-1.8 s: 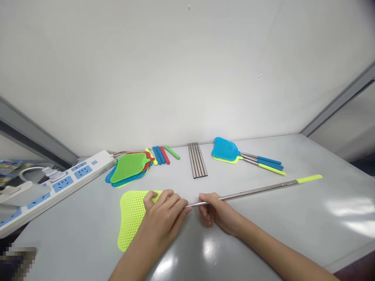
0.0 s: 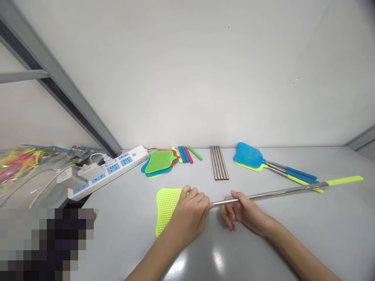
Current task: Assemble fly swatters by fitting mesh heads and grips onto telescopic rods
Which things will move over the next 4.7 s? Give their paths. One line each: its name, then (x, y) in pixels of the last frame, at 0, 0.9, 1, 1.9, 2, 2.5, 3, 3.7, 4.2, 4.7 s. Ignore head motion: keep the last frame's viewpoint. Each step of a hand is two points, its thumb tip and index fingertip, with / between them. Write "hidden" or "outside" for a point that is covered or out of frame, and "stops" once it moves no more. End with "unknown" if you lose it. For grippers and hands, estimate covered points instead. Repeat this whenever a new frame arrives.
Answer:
neon yellow fly swatter with telescopic metal rod: (246, 198) (260, 195) (258, 195) (251, 207) (251, 208) (253, 199) (249, 184) (254, 184) stops
left hand: (209, 204)/(206, 215) (191, 184)/(191, 169) (185, 179)/(178, 165) (185, 182)/(179, 178) (184, 181)/(179, 177) (182, 179)/(178, 173) (170, 175)/(174, 170) (173, 170)/(171, 171) (183, 177)/(183, 178) (186, 179)/(184, 180)
right hand: (232, 191)/(236, 217) (236, 188)/(242, 206) (237, 187)/(242, 206) (226, 195)/(226, 219) (225, 196)/(225, 220) (231, 188)/(233, 210) (248, 176)/(256, 195) (249, 177)/(256, 194) (251, 179)/(241, 181) (251, 181)/(240, 181)

